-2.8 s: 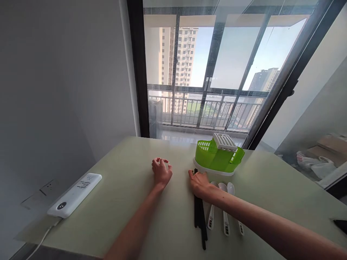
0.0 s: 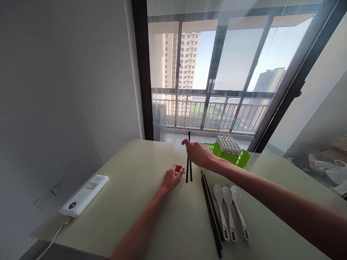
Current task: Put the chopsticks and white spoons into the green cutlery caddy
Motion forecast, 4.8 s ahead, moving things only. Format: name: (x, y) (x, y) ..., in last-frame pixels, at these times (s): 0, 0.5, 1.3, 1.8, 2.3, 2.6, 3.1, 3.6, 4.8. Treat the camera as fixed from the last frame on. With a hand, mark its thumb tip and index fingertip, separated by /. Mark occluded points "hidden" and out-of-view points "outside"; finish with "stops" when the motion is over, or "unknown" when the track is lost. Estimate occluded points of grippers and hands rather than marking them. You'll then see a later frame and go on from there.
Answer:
pair of black chopsticks: (189, 157) (183, 161) (186, 161) (190, 150) (219, 129) (214, 145) (213, 146) stops
pair of black chopsticks: (210, 212) (210, 212) (210, 212) (210, 212) (210, 212) (210, 212) (210, 212) (210, 212) (195, 207)
left hand: (184, 168)/(184, 170) (188, 171)/(189, 174) (189, 175)/(190, 180) (190, 175)/(186, 167) (186, 175)/(186, 170) (186, 176)/(186, 171) (186, 177)/(186, 172) (186, 177)/(187, 173) (187, 178)/(189, 178)
right hand: (189, 151)/(183, 145) (184, 158)/(176, 155) (187, 148)/(180, 140) (193, 134)/(193, 143) (224, 112)/(222, 121) (215, 129)/(215, 135) (213, 134)/(214, 136) (210, 140)/(207, 137) (197, 191)/(194, 187)

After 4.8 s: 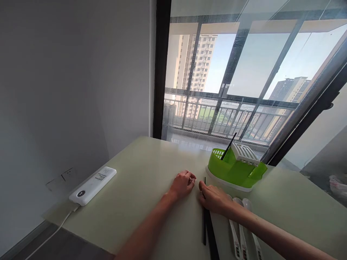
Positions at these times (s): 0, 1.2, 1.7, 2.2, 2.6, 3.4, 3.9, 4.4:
pair of black chopsticks: (205, 212) (209, 189) (205, 167) (204, 170) (203, 171) (219, 147) (234, 138) (243, 135)
left hand: (194, 181)/(196, 181) (197, 177)/(198, 180) (199, 174)/(204, 181) (203, 180)/(206, 184) (206, 184)/(206, 190) (202, 178)/(202, 181) stops
right hand: (204, 196)/(201, 191) (210, 169)/(205, 168) (206, 157)/(202, 155) (205, 162)/(201, 161) (204, 164)/(200, 157) (222, 133)/(221, 139) (241, 126)/(238, 132) (252, 124)/(248, 129)

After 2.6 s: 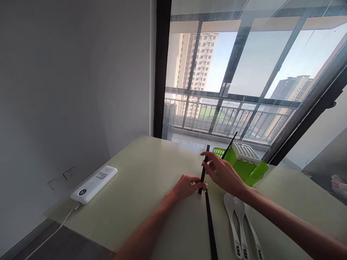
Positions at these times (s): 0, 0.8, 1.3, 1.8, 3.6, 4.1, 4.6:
pair of black chopsticks: (204, 170) (219, 146) (235, 137) (243, 134) (225, 151) stops
pair of black chopsticks: (210, 220) (210, 220) (210, 220) (210, 220) (208, 215) stops
left hand: (206, 183)/(206, 189) (202, 177)/(202, 180) stops
right hand: (204, 163)/(201, 156) (222, 132)/(221, 138) (242, 125)/(239, 131) (253, 123)/(249, 128) (207, 214)/(207, 217) (202, 217)/(209, 221) (204, 213)/(211, 218)

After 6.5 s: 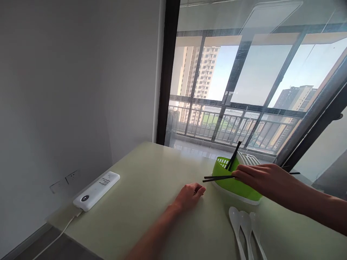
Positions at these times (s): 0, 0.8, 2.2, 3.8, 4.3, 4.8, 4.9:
pair of black chopsticks: (250, 176) hidden (236, 158) stops
white spoon: (237, 233) (237, 233) (237, 233) hidden (247, 161) (239, 169) (237, 169)

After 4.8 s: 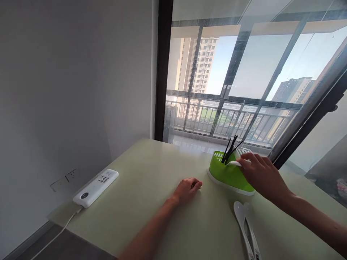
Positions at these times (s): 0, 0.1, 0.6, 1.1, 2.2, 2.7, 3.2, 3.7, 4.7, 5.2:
white spoon: (234, 163) (232, 163) (225, 160) (227, 157) stops
white spoon: (251, 229) (251, 229) (251, 229) (251, 229) (251, 229) (250, 222) (254, 224) (252, 222) (250, 222) (238, 229)
left hand: (202, 183)/(202, 187) (201, 183)/(202, 187) (202, 181)/(202, 188) (200, 183)/(200, 189) (202, 184)/(200, 187) (203, 187)/(201, 190) (202, 187)/(201, 190) (204, 188)/(201, 191) (209, 192)/(208, 196) (232, 207)/(228, 208)
right hand: (243, 165)/(239, 164) (240, 165)/(237, 164) (231, 162)/(230, 163) (239, 170)/(234, 162) (254, 200)/(250, 201) (248, 196)/(244, 195) (244, 196)/(241, 199) (244, 196)/(239, 199) (245, 193)/(237, 195) (233, 196)/(227, 200)

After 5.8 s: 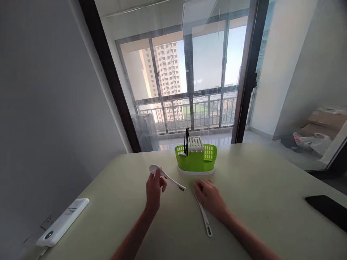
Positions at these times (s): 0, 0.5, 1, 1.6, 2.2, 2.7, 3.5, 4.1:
white spoon: (203, 210) (203, 210) (203, 210) (203, 210) (197, 201) (175, 163) (176, 143) (174, 141)
white spoon: (168, 177) (168, 146) (176, 150) stops
left hand: (160, 169)/(164, 171) (161, 142)/(162, 143) (173, 151)/(178, 150) (176, 168)/(175, 163) (195, 183)/(191, 188) (164, 149)/(165, 149) (169, 142)/(170, 142) (165, 141)/(166, 140)

